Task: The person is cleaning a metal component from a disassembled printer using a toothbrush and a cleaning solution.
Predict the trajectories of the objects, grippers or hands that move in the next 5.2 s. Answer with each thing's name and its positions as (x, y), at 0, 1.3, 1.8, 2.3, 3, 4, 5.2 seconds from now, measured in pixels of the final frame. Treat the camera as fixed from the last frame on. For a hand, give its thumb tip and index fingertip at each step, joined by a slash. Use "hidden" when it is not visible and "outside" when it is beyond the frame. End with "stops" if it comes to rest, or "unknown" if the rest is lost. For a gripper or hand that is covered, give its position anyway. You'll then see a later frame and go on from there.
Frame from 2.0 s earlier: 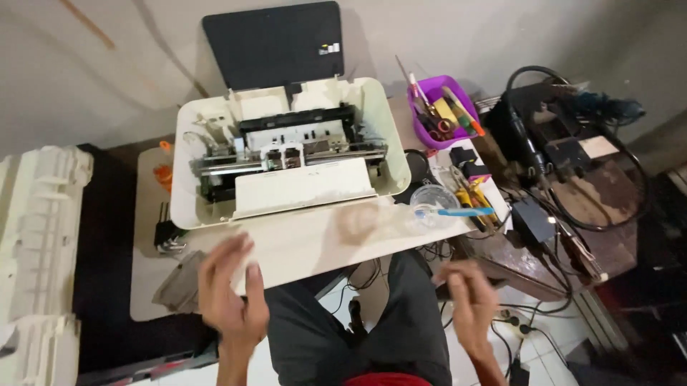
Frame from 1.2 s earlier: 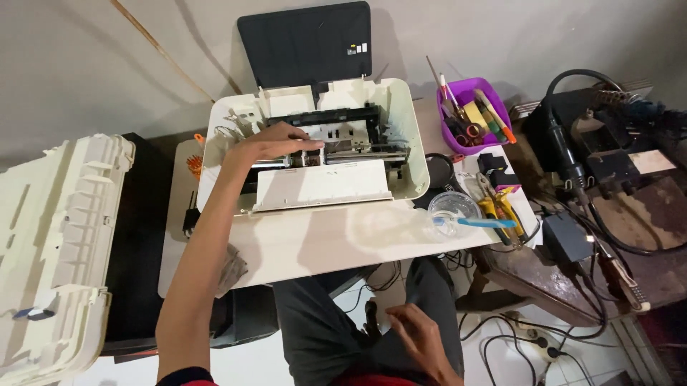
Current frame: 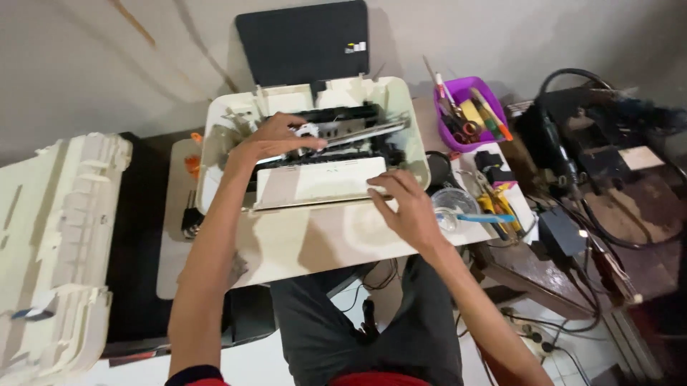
metal printer carriage rail assembly: (315, 140) (319, 104) (339, 120) (345, 135) (297, 125) (361, 202) (384, 223)
left hand: (322, 148)/(307, 135) (335, 101)/(299, 81) (359, 121)/(320, 117) (368, 138)/(327, 136) (318, 95)/(275, 123) (376, 209)/(345, 199) (385, 228)/(367, 225)
right hand: (372, 195)/(369, 187) (366, 186)/(367, 180) (338, 158)/(338, 144) (358, 157)/(353, 137) (355, 204)/(346, 196) (503, 231)/(509, 241) (497, 219)/(489, 215)

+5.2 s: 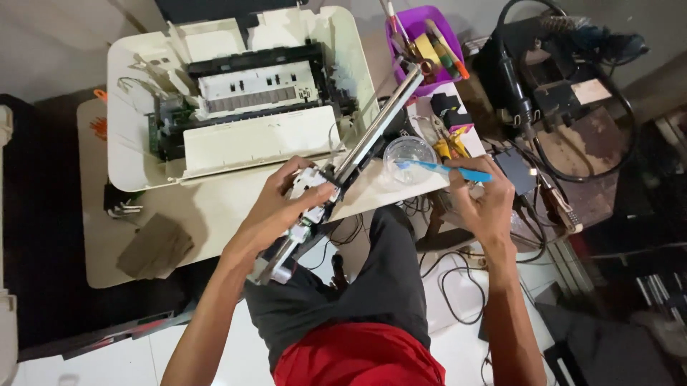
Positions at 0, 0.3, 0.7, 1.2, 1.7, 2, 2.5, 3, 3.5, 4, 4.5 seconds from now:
metal printer carriage rail assembly: (335, 184) (334, 173) (334, 172) (337, 169) (347, 159) (352, 167) (339, 181) (334, 184) (336, 185) (333, 187) (328, 195)
blue and white toothbrush: (445, 170) (450, 171) (450, 170) (456, 170) (467, 168) (471, 198) (405, 228) (379, 227) (376, 224) (379, 220) (377, 225)
left hand: (334, 191)/(316, 189) (333, 164)/(326, 171) (326, 153)/(331, 160) (320, 153)/(323, 159) (336, 147)/(340, 152) (341, 154)/(344, 159) (332, 177)/(332, 174) (331, 192)/(327, 188) (332, 190)/(329, 186) (322, 182)/(326, 182) (320, 187)/(322, 184)
right hand: (454, 170)/(446, 166) (462, 173)/(451, 168) (467, 168)/(457, 165) (472, 168)/(465, 163) (487, 171)/(478, 166) (509, 201)/(505, 197) (415, 243)/(423, 239) (405, 241)/(389, 227) (403, 241)/(386, 224) (414, 236)/(394, 219) (411, 240)/(389, 225)

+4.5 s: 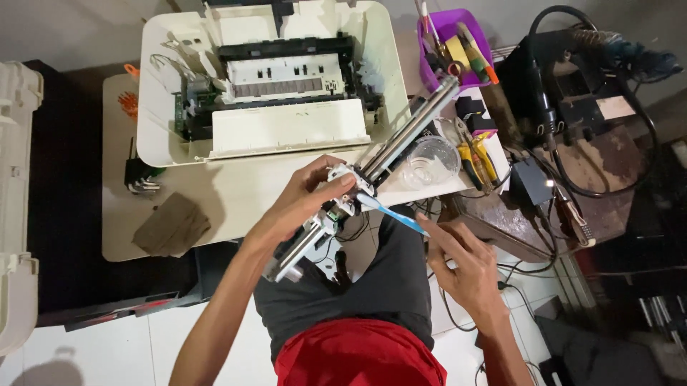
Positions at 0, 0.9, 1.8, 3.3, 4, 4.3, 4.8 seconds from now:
metal printer carriage rail assembly: (357, 184) (307, 197) (300, 181) (310, 178) (313, 181) stops
blue and white toothbrush: (401, 219) (455, 194) (402, 217) (331, 215) (335, 228) stops
left hand: (353, 175)/(350, 173) (290, 183)/(295, 186) (320, 170)/(308, 167) stops
right hand: (436, 236)/(415, 220) (429, 209)/(437, 213) (419, 236)/(411, 234) (344, 248)/(336, 221) (349, 257)/(341, 233) (346, 251)/(336, 226) (348, 256)/(340, 232)

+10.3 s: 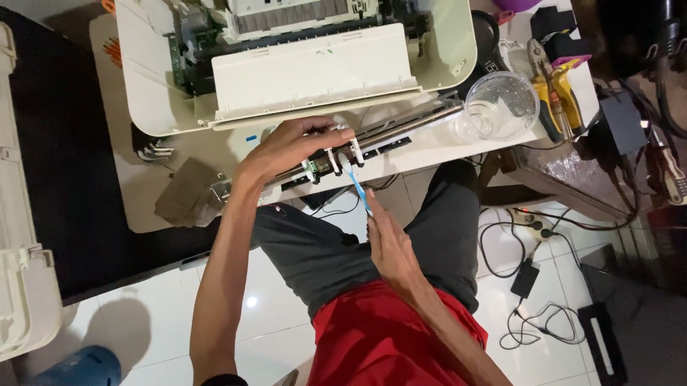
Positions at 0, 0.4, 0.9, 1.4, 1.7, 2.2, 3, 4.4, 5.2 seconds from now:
metal printer carriage rail assembly: (338, 150) (337, 150) (339, 150) (336, 154) (335, 154) (333, 154) (332, 168) (328, 162) (327, 164)
blue and white toothbrush: (360, 192) (363, 192) (357, 200) (367, 199) (363, 202) (367, 201) (361, 216) (355, 197) (354, 195)
left hand: (351, 137)/(340, 131) (350, 136)/(340, 132) (352, 136)/(342, 132) (352, 136)/(340, 131) (348, 135)/(341, 132) (350, 136)/(342, 131) (359, 153)/(352, 146) (345, 140)/(347, 152) (343, 147)/(346, 146)
right hand: (373, 227)/(368, 200) (373, 230)/(370, 203) (363, 231)/(360, 198) (377, 235)/(375, 208) (376, 234)/(375, 209) (371, 233)/(369, 228) (371, 236)/(365, 222) (365, 225)/(360, 201) (365, 225)/(360, 206)

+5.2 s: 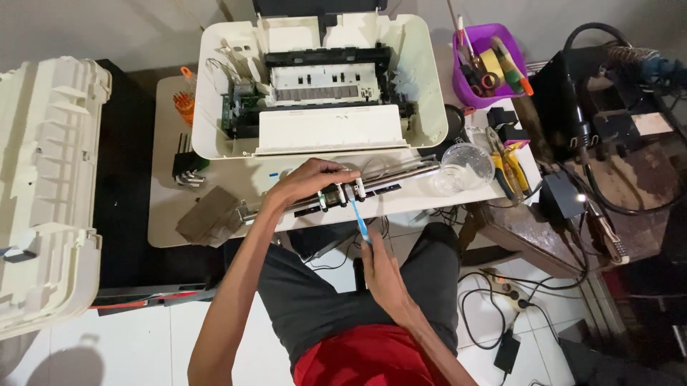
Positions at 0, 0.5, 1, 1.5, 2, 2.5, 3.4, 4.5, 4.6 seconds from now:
blue and white toothbrush: (360, 222) (361, 227) (361, 224) (421, 238) (495, 161) (480, 165) (482, 177) stops
grey-brown cloth: (209, 217) (209, 217) (209, 217) (209, 217) (209, 217) (209, 217) (208, 217) (324, 221) (331, 225)
left hand: (359, 176)/(357, 182) (364, 174)/(356, 172) (362, 174)/(356, 175) (378, 172)/(365, 175) (379, 170)/(356, 167) (372, 168)/(360, 169) (362, 173)/(359, 181) stops
right hand: (365, 253)/(361, 239) (361, 267)/(363, 253) (367, 251)/(367, 240) (421, 255)/(422, 242) (497, 184)/(499, 166) (479, 184)/(489, 167) (220, 299)/(200, 307) (329, 228)/(320, 220) (342, 224)/(332, 218)

